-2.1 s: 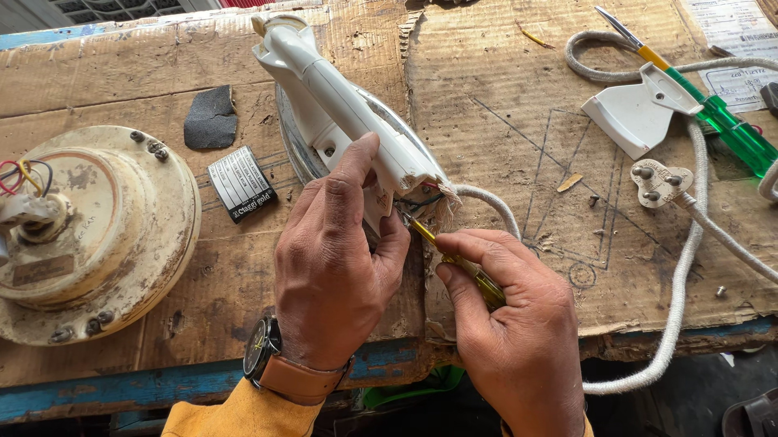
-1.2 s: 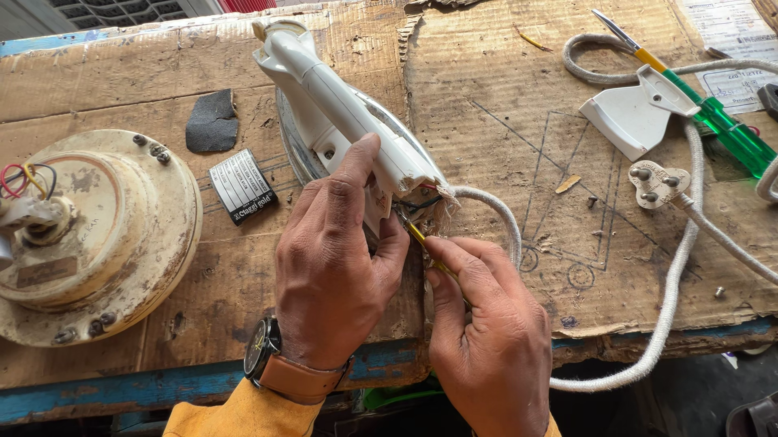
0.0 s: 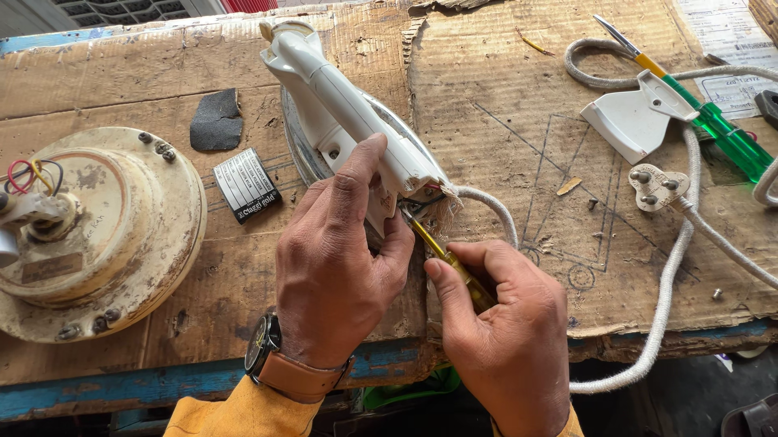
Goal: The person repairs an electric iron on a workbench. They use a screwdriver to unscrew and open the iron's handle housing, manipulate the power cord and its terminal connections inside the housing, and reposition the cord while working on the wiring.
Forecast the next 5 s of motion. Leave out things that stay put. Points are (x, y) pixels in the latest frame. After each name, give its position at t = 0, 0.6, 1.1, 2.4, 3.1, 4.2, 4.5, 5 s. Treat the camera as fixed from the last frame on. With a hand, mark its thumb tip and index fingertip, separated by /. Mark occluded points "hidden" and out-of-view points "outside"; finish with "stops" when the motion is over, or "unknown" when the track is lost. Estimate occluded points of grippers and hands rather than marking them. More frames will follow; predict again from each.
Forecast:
white electric iron: (350, 129) (352, 129) (352, 128) (351, 123) (344, 118) (330, 129) (332, 136) (340, 131)
yellow tester screwdriver: (452, 262) (447, 262) (446, 264) (442, 261) (424, 240) (593, 226) (568, 247) (374, 356)
white power cord with plug: (669, 277) (669, 277) (669, 277) (669, 277) (669, 277) (669, 277) (523, 315) (600, 347)
left hand: (399, 216)/(378, 134) (374, 229)/(371, 134) (365, 205)/(370, 135) (363, 198)/(369, 133) (356, 216)/(369, 124) (355, 221)/(365, 141) (353, 219)/(345, 149) (415, 268)/(405, 221)
right hand: (435, 263)/(454, 247) (431, 269)/(450, 253) (429, 270)/(449, 247) (416, 271)/(446, 226) (435, 257)/(430, 234) (546, 215)/(558, 203) (503, 258)/(503, 242) (364, 362)/(345, 313)

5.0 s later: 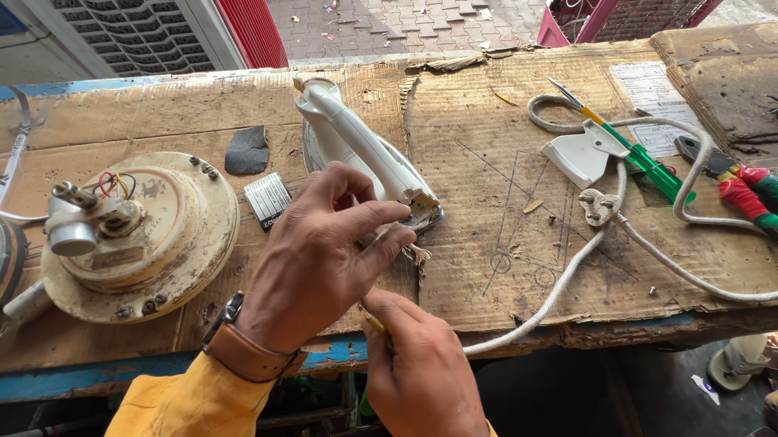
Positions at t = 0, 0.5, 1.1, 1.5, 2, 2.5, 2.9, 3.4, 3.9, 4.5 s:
yellow tester screwdriver: (377, 324) (379, 336) (495, 238) (432, 222) (526, 206) (498, 217) (502, 214) (490, 217) (444, 234) (447, 235)
white power cord with plug: (547, 303) (555, 305) (496, 364) (484, 362) (495, 368) (500, 370) (496, 369) (496, 368) (501, 360) (500, 348)
left hand: (410, 246)/(404, 212) (405, 240)/(419, 220) (425, 247)/(404, 241) (418, 250)/(419, 229) (432, 231)/(426, 224) (442, 233)/(440, 227) (444, 233)/(443, 223) (439, 238)/(435, 224) (428, 231)/(416, 226) (422, 215)/(413, 200)
right hand: (369, 329)/(354, 289) (379, 347)/(365, 298) (461, 236)/(459, 220) (430, 222)/(416, 203) (486, 198)/(489, 193) (458, 220)/(453, 215) (456, 223)/(453, 217) (452, 223)/(444, 214) (448, 217)/(424, 195) (440, 207)/(430, 198)

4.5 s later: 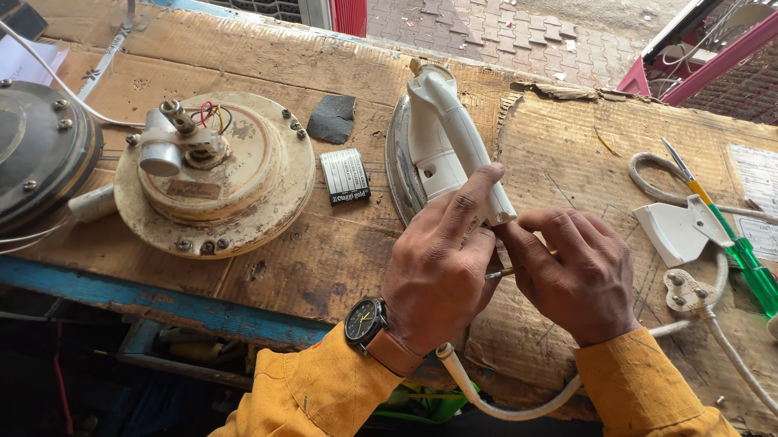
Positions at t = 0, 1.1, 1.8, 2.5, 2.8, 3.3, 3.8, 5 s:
yellow tester screwdriver: (506, 272) (524, 272) (520, 277) (518, 281) (516, 277) (532, 272) (512, 281) (522, 270)
white power cord with plug: (535, 412) (570, 371) (575, 375) (581, 370) (586, 361) (584, 365) (588, 366) (642, 288)
left hand: (493, 246)/(489, 227) (492, 243)/(486, 226) (499, 244)/(490, 227) (503, 244)/(497, 218) (502, 245)/(497, 220) (502, 246)/(496, 219) (502, 251)/(500, 221) (508, 232)/(491, 151)
right hand: (507, 241)/(501, 229) (509, 234)/(519, 228) (509, 235)/(521, 229) (514, 244)/(506, 225) (512, 242)/(511, 226) (507, 234)/(519, 222) (514, 243)/(508, 223) (522, 227)/(529, 222)

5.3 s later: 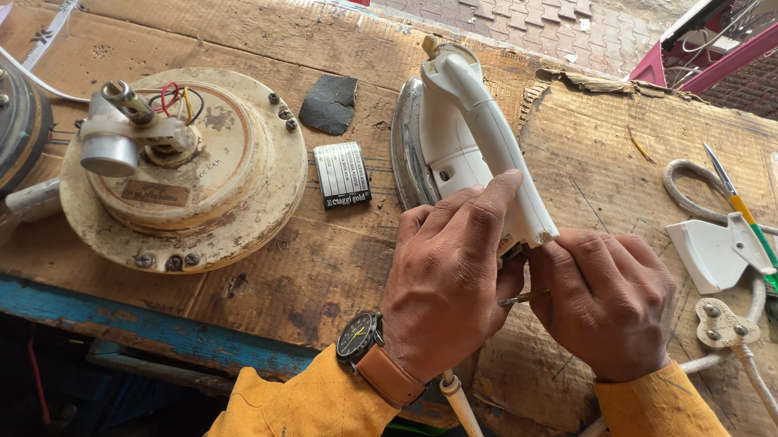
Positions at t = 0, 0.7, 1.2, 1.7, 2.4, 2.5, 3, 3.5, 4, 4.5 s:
yellow tester screwdriver: (528, 297) (556, 297) (552, 303) (555, 301) (553, 308) (550, 306) (532, 308) (542, 315) (533, 312) (535, 312)
white power cord with plug: (699, 364) outside outside outside outside outside outside (610, 420) (614, 424) (620, 418)
left hand: (524, 270)/(514, 171) (531, 260)/(515, 154) (526, 296)/(524, 254) (528, 271)/(523, 242) (526, 279)/(523, 243) (527, 279)/(523, 248) (527, 261)/(509, 250) (519, 258)/(503, 243) (523, 259)/(503, 247) (525, 264)/(500, 249)
right hand: (536, 252)/(541, 247) (532, 256)/(551, 246) (534, 265)/(540, 243) (543, 276)/(542, 245) (542, 273)/(541, 246) (539, 268)/(540, 247) (542, 262)/(542, 245) (538, 261)/(545, 256) stops

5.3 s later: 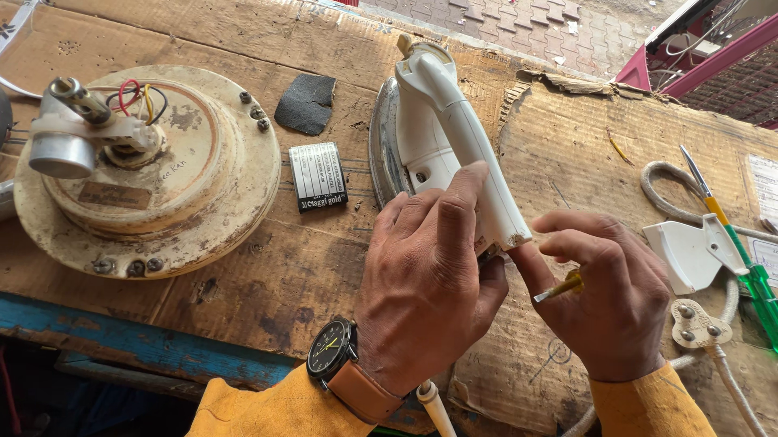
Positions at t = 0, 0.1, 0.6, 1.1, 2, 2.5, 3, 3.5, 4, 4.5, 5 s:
yellow tester screwdriver: (565, 285) (564, 285) (585, 270) (601, 241) (600, 295) (547, 333) (547, 334) (525, 298) (525, 287) (542, 321) (552, 308)
white power cord with plug: (581, 424) (582, 427) outside outside outside outside outside outside outside outside (694, 390)
left hand: (504, 261)/(477, 172) (509, 260)/(480, 152) (505, 259)/(484, 154) (506, 249)/(494, 150) (502, 246)/(487, 151) (497, 244)/(488, 151) (498, 247)/(489, 151) (496, 247)/(487, 154) (500, 263)/(481, 161) (490, 273)/(473, 160) (466, 289)/(462, 165)
right hand: (514, 242)/(554, 239) (513, 245)/(545, 236) (514, 239)/(530, 229) (513, 228)/(518, 218) (548, 277)/(565, 224) (518, 309)/(538, 282) (517, 308)/(534, 281) (521, 301)/(522, 272) (515, 293)/(522, 273) (500, 298)/(527, 273) (510, 296)/(525, 285)

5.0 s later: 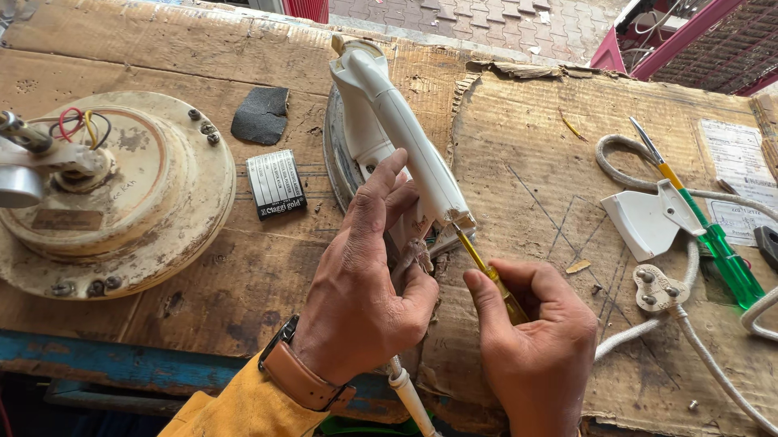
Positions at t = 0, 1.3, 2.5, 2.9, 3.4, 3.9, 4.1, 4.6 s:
white electric iron: (389, 143) (396, 150) (376, 161) (378, 154) (372, 167) (370, 170) (369, 168) (370, 179)
yellow tester screwdriver: (489, 274) (479, 253) outside stops
white power cord with plug: (626, 336) (602, 317) outside (565, 391) outside outside (694, 406) outside
left hand: (419, 269)/(396, 150) (410, 235)/(396, 143) (414, 273)/(406, 235) (428, 267)/(409, 211) (373, 286)/(367, 253) (385, 279)/(383, 258) (386, 277)/(381, 266) (610, 314)/(601, 278)
right hand: (472, 274)/(488, 263) (464, 267)/(477, 244) (528, 293)/(515, 262) (523, 219)/(508, 203) (539, 317)/(543, 294) (548, 295)/(557, 250) (583, 288)/(596, 286) (623, 279)/(618, 245)

